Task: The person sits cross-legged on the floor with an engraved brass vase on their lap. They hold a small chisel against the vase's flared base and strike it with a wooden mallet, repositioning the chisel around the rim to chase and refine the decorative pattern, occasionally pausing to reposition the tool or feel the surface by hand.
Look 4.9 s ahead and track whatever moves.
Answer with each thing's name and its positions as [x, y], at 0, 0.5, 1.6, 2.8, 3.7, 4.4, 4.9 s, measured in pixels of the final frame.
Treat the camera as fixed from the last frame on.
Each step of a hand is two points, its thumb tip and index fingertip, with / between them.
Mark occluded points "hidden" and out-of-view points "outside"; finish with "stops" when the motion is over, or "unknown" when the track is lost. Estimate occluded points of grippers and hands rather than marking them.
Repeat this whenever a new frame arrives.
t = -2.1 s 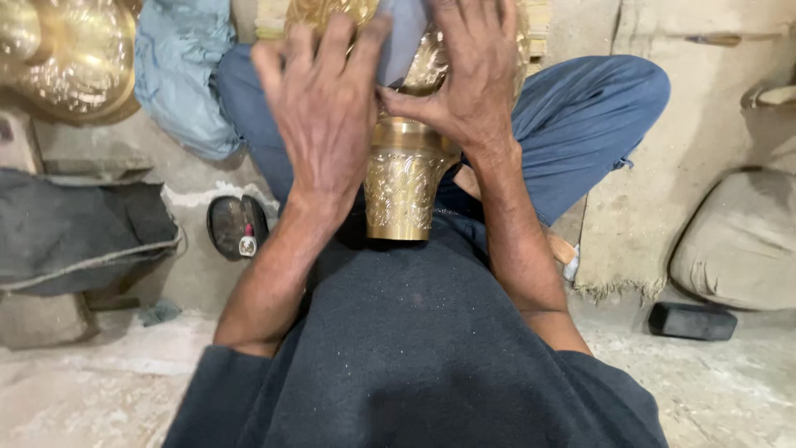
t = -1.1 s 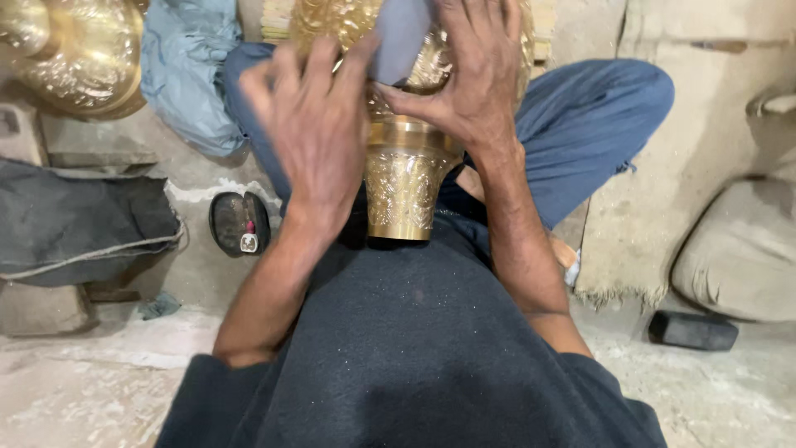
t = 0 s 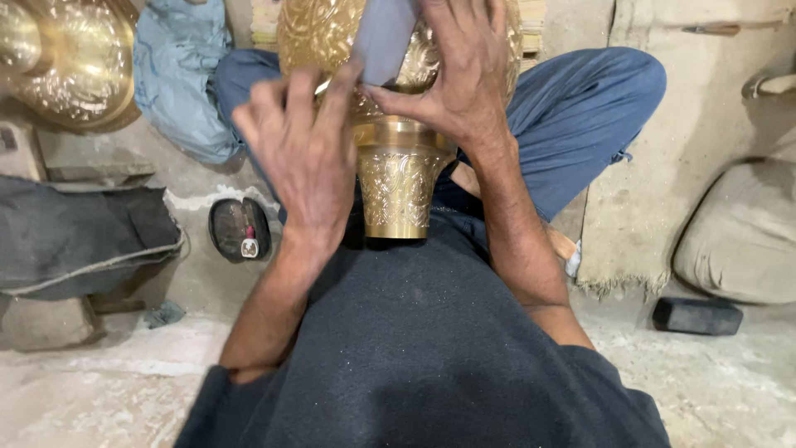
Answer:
engraved brass vase with grey panel: [399, 83] [415, 75] [328, 101] [333, 83] [315, 20] outside outside
left hand: [326, 87]/[329, 54] [362, 69]/[380, 36] [260, 102]/[258, 66] [271, 83]/[270, 48] [232, 12]/outside outside outside
right hand: [367, 104]/outside [387, 88]/outside [302, 115]/outside [310, 95]/outside [290, 39]/outside outside outside

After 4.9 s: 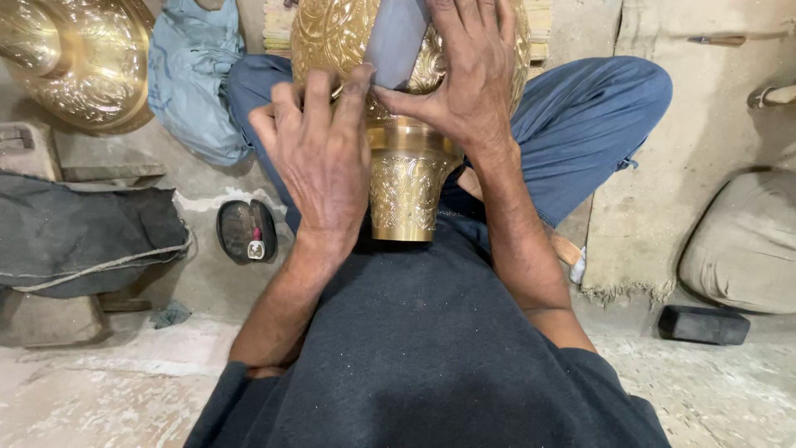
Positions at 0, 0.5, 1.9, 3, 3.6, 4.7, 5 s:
engraved brass vase with grey panel: [407, 86] [411, 83] [398, 74] [396, 91] [396, 104] [387, 102] [387, 97]
left hand: [354, 85]/[356, 54] [360, 64]/[364, 32] [347, 59]/[343, 26] [348, 89]/[348, 59] [358, 84]/[359, 52] [348, 88]/[343, 72] [361, 67]/[348, 47]
right hand: [375, 98]/outside [380, 97]/outside [372, 84]/outside [373, 103]/outside [375, 112]/[414, 14] [358, 112]/[403, 5] [358, 109]/outside

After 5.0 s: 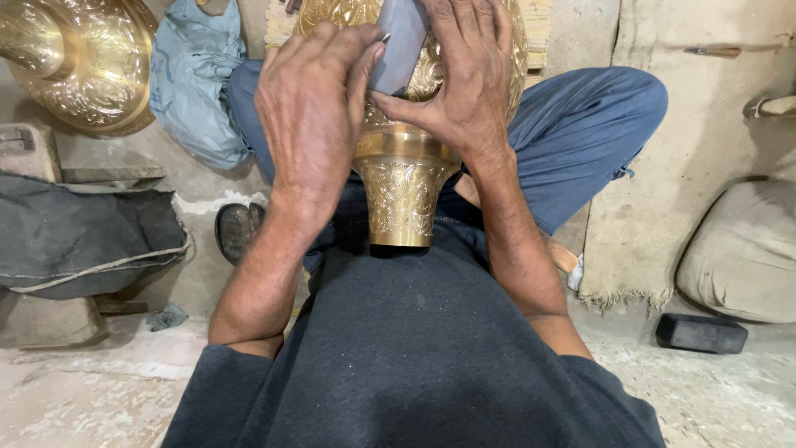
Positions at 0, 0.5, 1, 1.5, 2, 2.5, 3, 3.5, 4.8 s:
left hand: [382, 59]/[368, 38] [356, 86]/[360, 46] [366, 75]/[365, 33] [367, 81]/[371, 40] [361, 72]/[371, 41] [353, 98]/[365, 60] [357, 82]/[365, 47] [361, 76]/[367, 44] [360, 95]/[365, 62]

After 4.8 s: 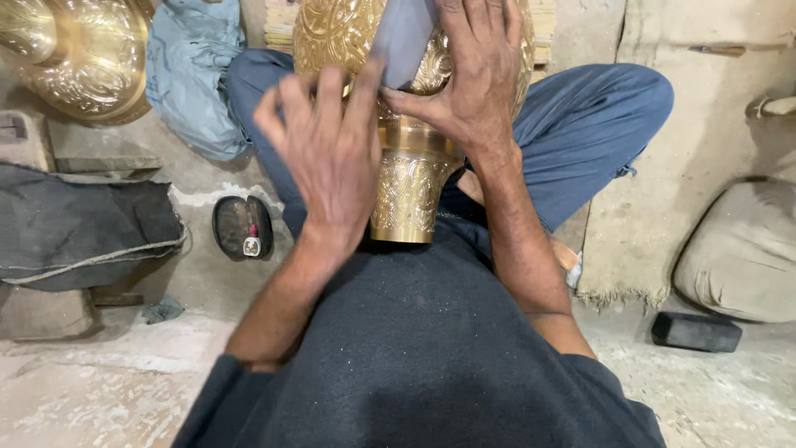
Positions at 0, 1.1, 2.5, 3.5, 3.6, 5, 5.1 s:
left hand: [364, 85]/[370, 48] [358, 79]/[368, 43] [359, 81]/[361, 50] [358, 67]/[364, 35] [342, 78]/[359, 37] [369, 60]/[355, 35] [369, 66]/[353, 47]

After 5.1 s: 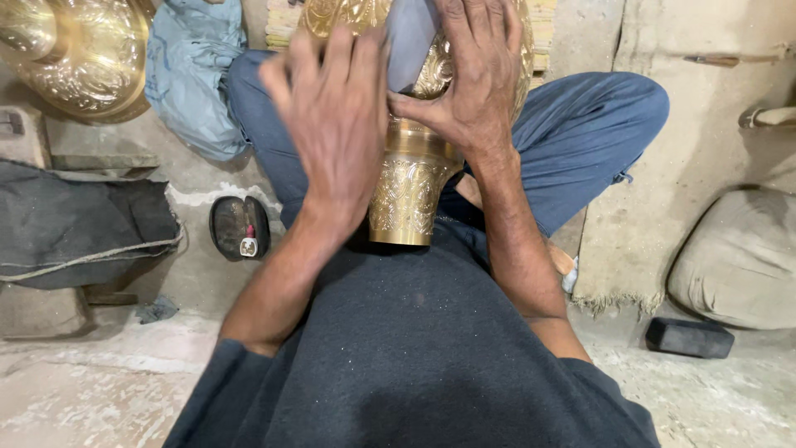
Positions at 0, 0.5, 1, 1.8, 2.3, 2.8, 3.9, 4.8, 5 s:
small piece of sandpaper: hidden [377, 89] hidden hidden hidden hidden hidden [379, 5] [382, 37]
left hand: [381, 63]/[366, 43] [378, 84]/[363, 60] [382, 63]/[370, 34] [393, 58]/[373, 40] [383, 63]/[373, 41] [380, 70]/[364, 49] [375, 67]/[367, 43] [361, 42]/[358, 19] [372, 69]/[370, 48]

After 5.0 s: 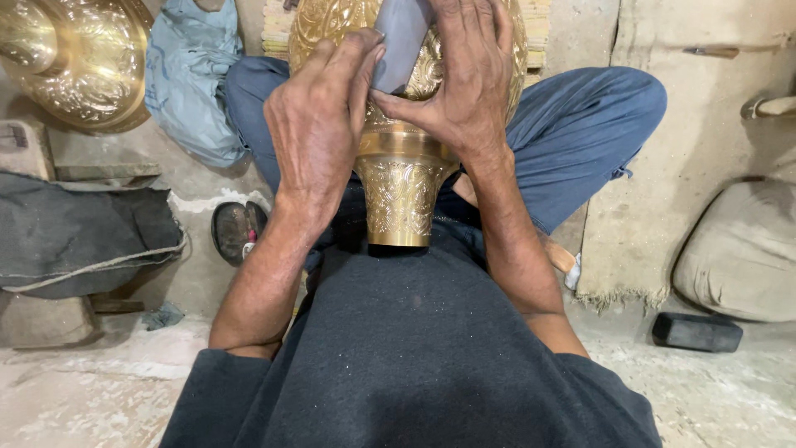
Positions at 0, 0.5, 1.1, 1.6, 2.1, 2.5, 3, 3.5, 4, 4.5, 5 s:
small piece of sandpaper: [378, 37] [378, 37] [375, 41] hidden hidden hidden [374, 96] [373, 94] [373, 91] [372, 88] hidden
left hand: [369, 70]/[366, 49] [370, 70]/[366, 40] [369, 75]/[365, 50] [360, 80]/[361, 49] [370, 82]/[367, 56] [379, 85]/[375, 59] [371, 113]/[366, 82] [373, 96]/[371, 73] [374, 87]/[368, 59] [374, 99]/[363, 68] [373, 77]/[367, 53]
right hand: [375, 99]/outside [373, 96]/outside [371, 105]/outside [372, 104]/outside [371, 111]/outside [372, 111]/outside [382, 112]/[421, 15] [374, 114]/[423, 17] [370, 106]/outside [372, 105]/outside [374, 101]/outside

